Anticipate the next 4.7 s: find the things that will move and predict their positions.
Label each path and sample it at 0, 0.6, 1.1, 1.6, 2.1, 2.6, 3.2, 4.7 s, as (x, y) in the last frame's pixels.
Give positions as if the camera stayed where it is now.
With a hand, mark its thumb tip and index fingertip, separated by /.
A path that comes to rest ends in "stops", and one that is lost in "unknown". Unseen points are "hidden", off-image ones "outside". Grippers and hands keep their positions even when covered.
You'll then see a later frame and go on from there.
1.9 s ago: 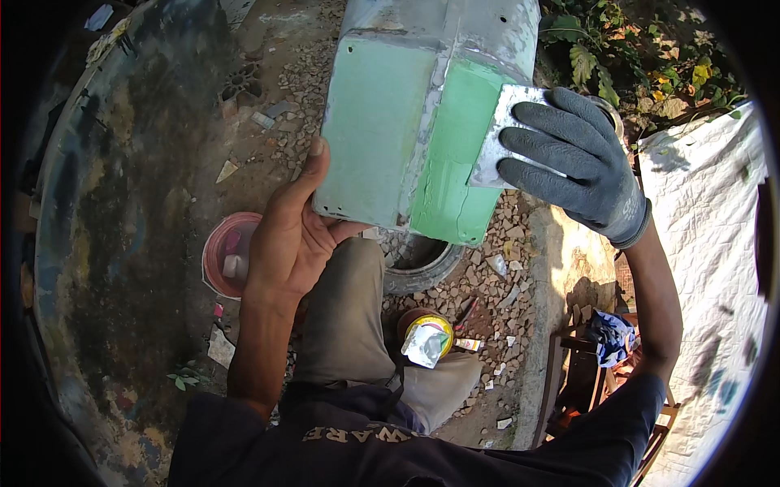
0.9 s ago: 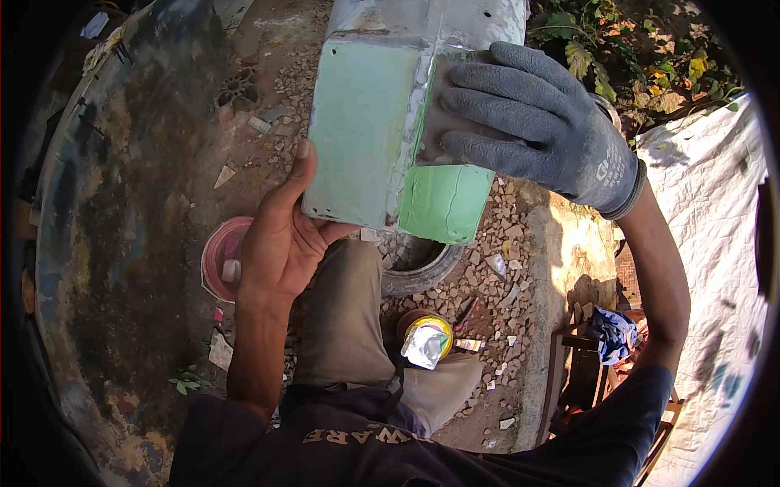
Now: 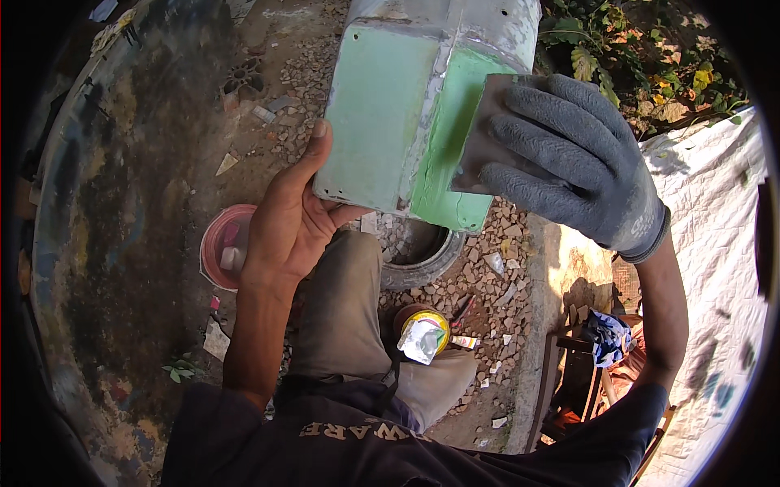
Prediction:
flat metal putty scraper: (500, 134) (490, 136) (544, 172) (454, 157) (512, 194) (496, 128) (492, 125) (530, 132)
left hand: (312, 133)/(351, 130) (307, 126)/(350, 123) (315, 123)/(351, 119) stops
right hand: (534, 183)/(495, 168) (520, 180)/(483, 170) (557, 212)/(529, 202) (490, 212)/(440, 200) (533, 233)/(500, 225) (532, 179)/(491, 162) (525, 169)/(491, 155) (559, 175)/(528, 157)

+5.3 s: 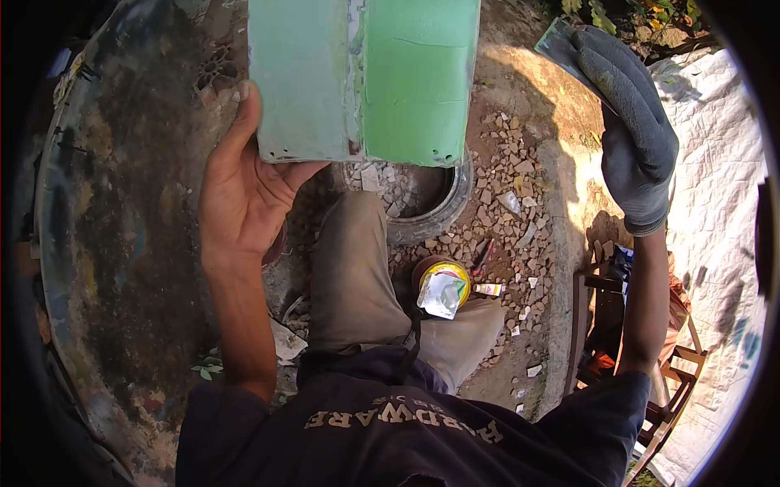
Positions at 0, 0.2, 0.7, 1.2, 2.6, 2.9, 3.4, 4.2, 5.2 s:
grey metal body panel with green filler: (362, 75) (357, 81) (359, 65) (373, 34) (389, 24) (381, 26) (379, 26) (383, 32) (372, 47)
flat metal putty scraper: (565, 51) (584, 132) (561, 184) outside outside (457, 39) (434, 25) (510, 64) (427, 8)
left hand: (243, 95)/(292, 77) (236, 102)/(281, 78) (237, 95)/(281, 77) (251, 92)/(299, 77) (274, 100)/(319, 87) (269, 101)/(317, 88) (268, 107)/(314, 89) (270, 109)/(316, 93) (272, 75)/(318, 65)
right hand: (619, 115)/(591, 61) (588, 172)/(592, 139) (572, 204)/(568, 177) (593, 52)/outside (579, 54)/outside (553, 86)/(499, 48) (522, 55)/(441, 36) (569, 88)/(523, 60) (498, 42)/(429, 10)

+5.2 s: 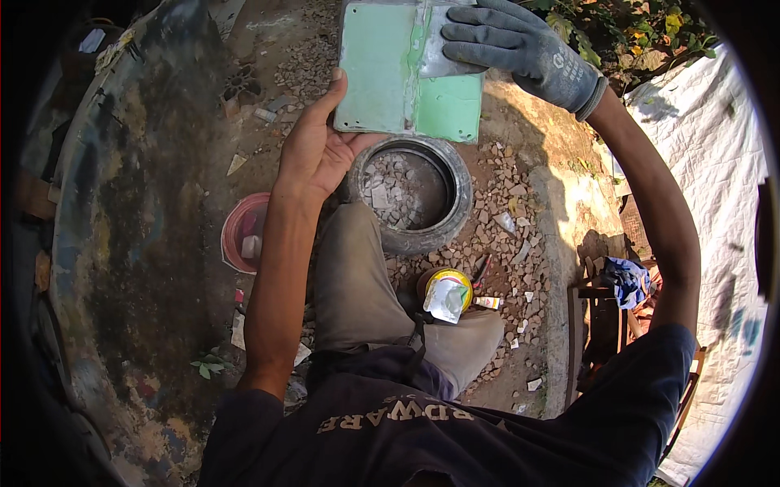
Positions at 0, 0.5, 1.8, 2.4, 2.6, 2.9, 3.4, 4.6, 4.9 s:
grey metal body panel with green filler: (409, 67) (391, 70) (371, 76) (342, 79) (403, 86) (418, 62) (410, 55) (414, 60) (413, 63)
flat metal putty scraper: (451, 43) (518, 97) (468, 301) (505, 285) (532, 239) (522, 54) (436, 36) (451, 34) (454, 40)
metal scraper smeared with putty: (446, 300) (446, 300) (427, 303) (398, 294) stops
left hand: (340, 75)/(366, 77) (325, 62)/(341, 60) (324, 58)/(347, 57) (316, 59)/(343, 59) (333, 72)/(354, 74) (340, 81)/(363, 82) (342, 82)/(365, 81) (343, 87)/(366, 86) (343, 94)/(365, 89)
right hand: (493, 66)/(453, 44) (553, 125)/(529, 86) (479, 315)/(476, 302) (514, 302)/(514, 285) (544, 259)/(544, 235) (554, 93)/(546, 62) (482, 87)/(449, 38) (480, 89)/(451, 39) (496, 99)/(462, 40)

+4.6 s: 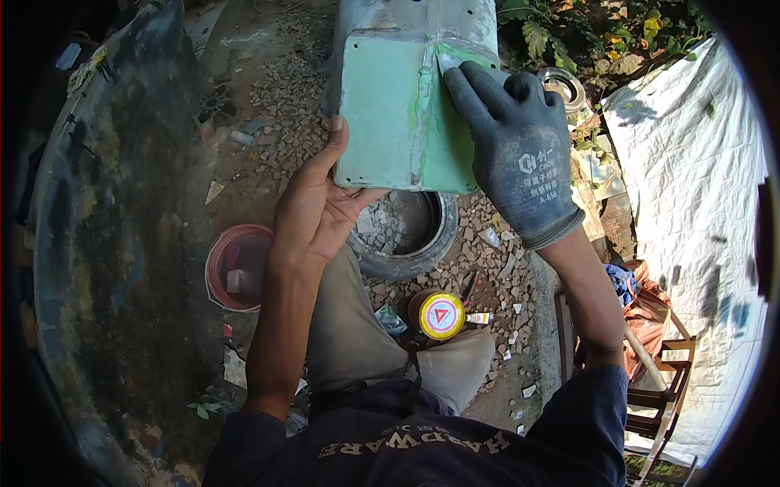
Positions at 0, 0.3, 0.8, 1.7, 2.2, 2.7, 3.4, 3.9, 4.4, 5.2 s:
flat metal putty scraper: (456, 63) (462, 71) (456, 91) (503, 89) (515, 143) (546, 113) (450, 101) (479, 111) (483, 120) (504, 142)
right hand: (484, 123)/(457, 69) (502, 135)/(473, 73) (496, 141)/(467, 83) (555, 116)/(514, 95) (532, 143)/(518, 130) (573, 140)/(556, 116) (499, 125)/(465, 117) (522, 138)/(493, 128) (532, 147)/(498, 134) (539, 170)/(509, 161)

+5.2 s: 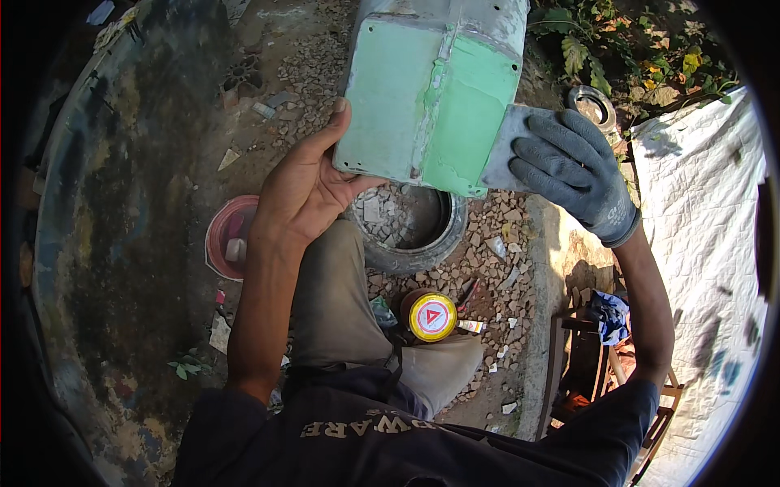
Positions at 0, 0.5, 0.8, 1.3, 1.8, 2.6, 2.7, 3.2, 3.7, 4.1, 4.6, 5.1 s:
grey metal body panel with green filler: (431, 88) (419, 86) (424, 81) (429, 77) (431, 64) (430, 75) (432, 75) (429, 85) (426, 97) (423, 100) (422, 105) (421, 111)
flat metal putty scraper: (518, 149) (456, 138) (471, 139) (528, 165) (465, 108) (499, 106) (487, 93) (476, 98) (528, 158) (469, 123) (487, 121) (472, 168)
left hand: (337, 107)/(364, 106) (344, 92)/(368, 95) (348, 82)/(369, 83) (351, 86)/(371, 83) (346, 90)/(371, 88) (342, 107)/(368, 107) (343, 109)/(367, 109) (341, 114)/(365, 114) (342, 131)/(365, 126) stops
right hand: (551, 184)/(520, 169) (502, 173)/(459, 157) (509, 171)/(470, 156) (555, 196)/(525, 181) (501, 142)/(461, 118) (537, 139)/(501, 117) (526, 125)/(486, 103) (516, 128)/(480, 104) (555, 184)/(526, 163) (505, 152)/(469, 131) (522, 151)/(488, 125) (506, 195)/(476, 179)

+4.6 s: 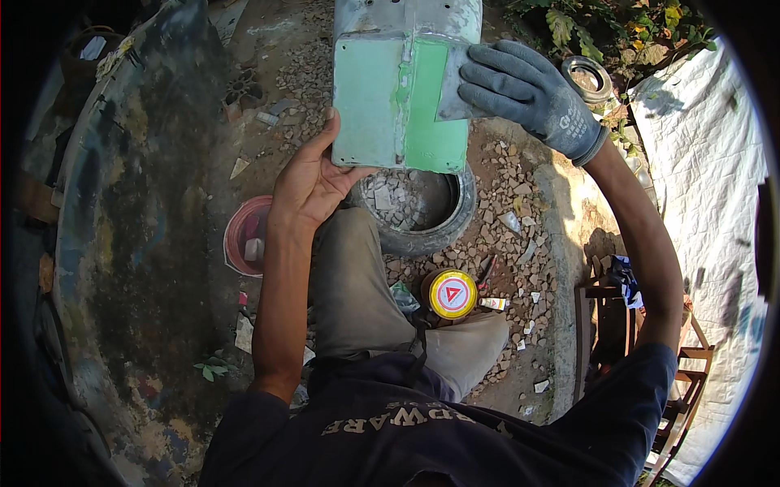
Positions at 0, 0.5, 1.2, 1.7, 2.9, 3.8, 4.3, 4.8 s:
grey metal body panel with green filler: (405, 80) (405, 85) (405, 83) (404, 81) (402, 82) (404, 85) (444, 100) (472, 126)
flat metal putty scraper: (466, 83) (458, 126) (507, 153) (437, 133) (444, 73) (535, 114) (587, 204) (551, 280)
left hand: (333, 113)/(355, 111) (333, 111)/(354, 109) (335, 105)/(356, 102) (334, 107)/(354, 104) (332, 109)/(355, 107) (334, 117)/(356, 112) (394, 158)/(411, 152) (439, 217)/(454, 208)
right hand: (504, 107)/(465, 85) (496, 148)/(461, 134) (531, 179)/(504, 164) (469, 155)/(435, 143) (484, 92)/(436, 77) (562, 140)/(538, 114) (585, 221)/(587, 200) (567, 304)/(560, 277)

